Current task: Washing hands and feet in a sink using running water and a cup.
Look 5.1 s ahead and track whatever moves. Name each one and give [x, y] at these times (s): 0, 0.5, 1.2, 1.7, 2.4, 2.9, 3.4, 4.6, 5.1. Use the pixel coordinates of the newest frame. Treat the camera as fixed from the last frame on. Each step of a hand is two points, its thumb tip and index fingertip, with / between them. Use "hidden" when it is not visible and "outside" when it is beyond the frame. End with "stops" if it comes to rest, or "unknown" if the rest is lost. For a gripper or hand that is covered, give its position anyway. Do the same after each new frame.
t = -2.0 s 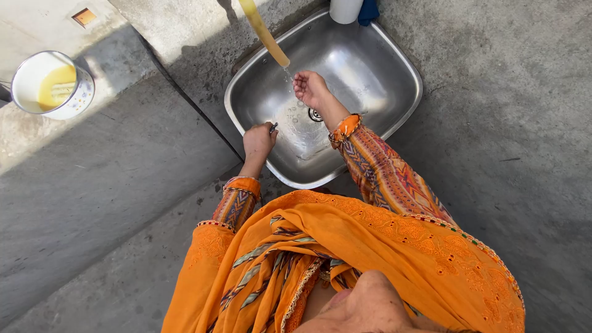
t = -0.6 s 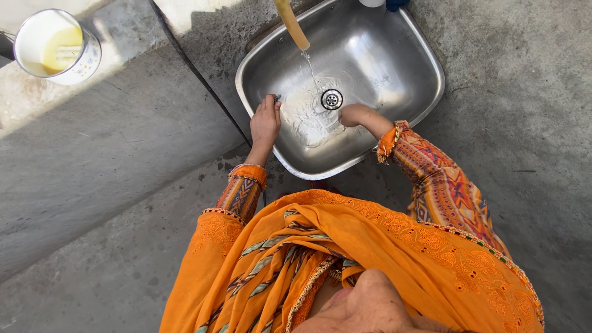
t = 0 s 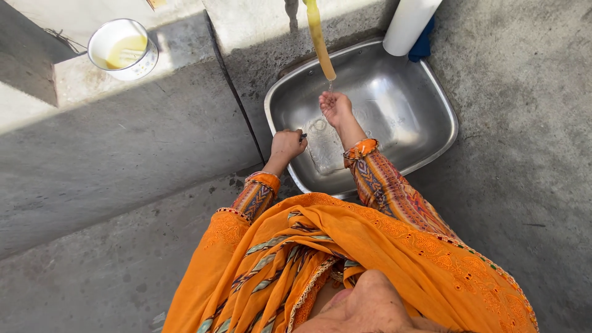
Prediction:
small dark scrubber: [302, 137] [302, 137] [302, 136] [302, 135] [300, 133] [302, 133] [315, 128] [333, 111] [346, 126]
left hand: [304, 139]/[298, 138] [305, 140]/[297, 138] [305, 139]/[297, 138] [305, 138]/[298, 136] [302, 137]/[295, 134] [303, 137]/[297, 134] [320, 132]/[313, 134] [333, 109]/[335, 106] [295, 126]/[295, 100]
right hand: [326, 90]/[319, 90] [333, 103]/[331, 104] [336, 108]/[335, 107] [338, 101]/[335, 99] [328, 105]/[323, 104] [320, 106]/[317, 109] [335, 139]/[333, 138] [336, 121]/[340, 110] [342, 129]/[346, 113]

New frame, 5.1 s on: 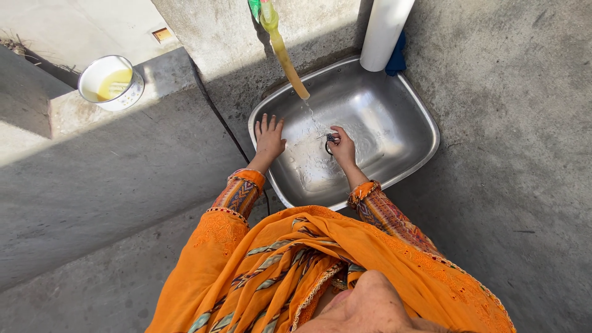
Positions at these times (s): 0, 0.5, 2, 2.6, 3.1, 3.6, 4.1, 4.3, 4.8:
small dark scrubber: [332, 139] [316, 155] [271, 127] hidden hidden hidden [312, 144] [309, 146] [180, 89]
left hand: [284, 141]/[283, 117] [272, 142]/[266, 120] [272, 129]/[269, 117] [274, 126]/[271, 128] [274, 123]/[271, 126] [274, 126]/[271, 127] [305, 139]/[308, 131] [308, 144]/[308, 138] [176, 87]/[172, 84]
right hand: [328, 142]/[331, 126] [316, 153]/[313, 151] [268, 120]/[269, 117] [274, 133]/[270, 137] [291, 193]/[291, 191] [352, 187]/[353, 186] [317, 142]/[317, 140] [314, 143]/[314, 142] [326, 176]/[328, 171]

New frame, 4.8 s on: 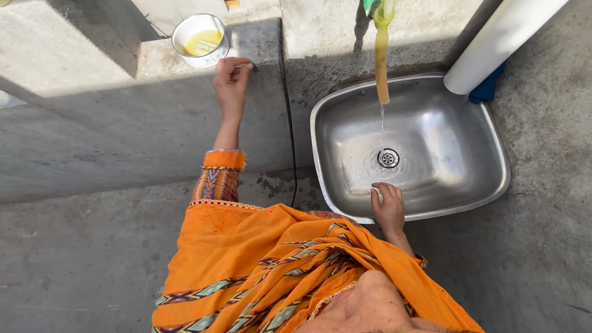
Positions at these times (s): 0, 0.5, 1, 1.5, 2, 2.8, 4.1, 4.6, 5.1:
small dark scrubber: [253, 68] [193, 44] hidden hidden hidden hidden hidden hidden hidden
white bowl with yellow soap: [201, 41] [201, 41] [201, 41] [197, 41] [197, 44] [166, 49] [156, 45] stops
left hand: [250, 65]/[247, 61] [192, 44]/[188, 41] [200, 55]/[193, 50] [227, 55]/[224, 47] [235, 55]/[240, 58] [175, 63]/[161, 49] [379, 108]/[387, 118] [385, 103]/[390, 104] [336, 128]/[346, 123]

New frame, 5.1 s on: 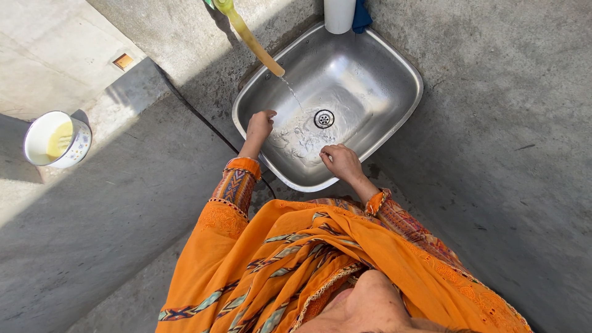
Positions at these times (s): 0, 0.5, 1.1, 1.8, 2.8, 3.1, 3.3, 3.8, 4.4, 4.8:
left hand: [269, 122]/[275, 112] [272, 126]/[266, 114] [275, 126]/[267, 116] [273, 148]/[263, 130] [263, 146]/[259, 137] [261, 147]/[258, 139] [264, 146]/[260, 137] [266, 144]/[261, 137] stops
right hand: [321, 155]/[323, 154] [318, 164]/[322, 162] [291, 192]/[285, 172] [313, 168]/[316, 163] [295, 124]/[291, 125] [296, 113]/[294, 115] [297, 109]/[297, 111] [294, 120]/[291, 121] [294, 102]/[292, 102] [291, 105]/[287, 105]

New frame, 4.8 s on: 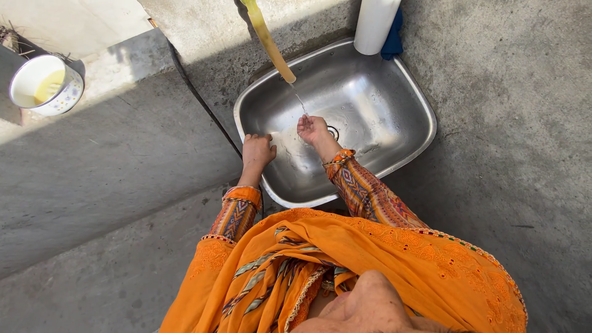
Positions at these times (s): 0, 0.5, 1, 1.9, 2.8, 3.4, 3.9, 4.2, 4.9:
left hand: [274, 147]/[269, 141] [274, 148]/[269, 142] [274, 147]/[269, 142] [274, 149]/[269, 145] [274, 149]/[270, 145] [264, 147]/[268, 126] [264, 146]/[269, 127] [262, 145]/[268, 129] [263, 146]/[270, 132]
right hand: [308, 117]/[303, 115] [314, 111]/[307, 110] [307, 108]/[305, 108] [310, 99]/[309, 101] [305, 102]/[304, 103] [293, 114]/[285, 120] [283, 136]/[277, 143] [299, 118]/[294, 123] [304, 122]/[300, 127]

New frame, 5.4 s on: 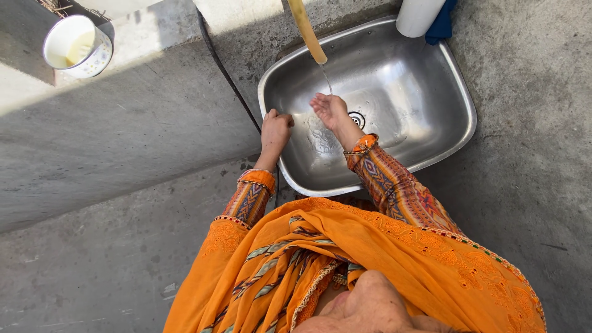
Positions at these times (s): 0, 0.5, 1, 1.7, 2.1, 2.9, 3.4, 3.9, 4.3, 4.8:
left hand: [288, 125]/[291, 125] [286, 124]/[288, 125] [287, 124]/[289, 126] [286, 123]/[289, 125] [288, 123]/[290, 125] [288, 122]/[291, 125] [288, 122]/[291, 124] [288, 122]/[291, 123] [281, 120]/[287, 102] [282, 120]/[284, 107]
right hand: [324, 95]/[315, 94] [334, 96]/[332, 97] [317, 85]/[306, 82] [341, 73]/[335, 66] [337, 103]/[334, 101] [337, 85]/[327, 78] [336, 99]/[334, 98] [371, 63]/[367, 57] [335, 91]/[332, 92] [330, 96]/[325, 101]

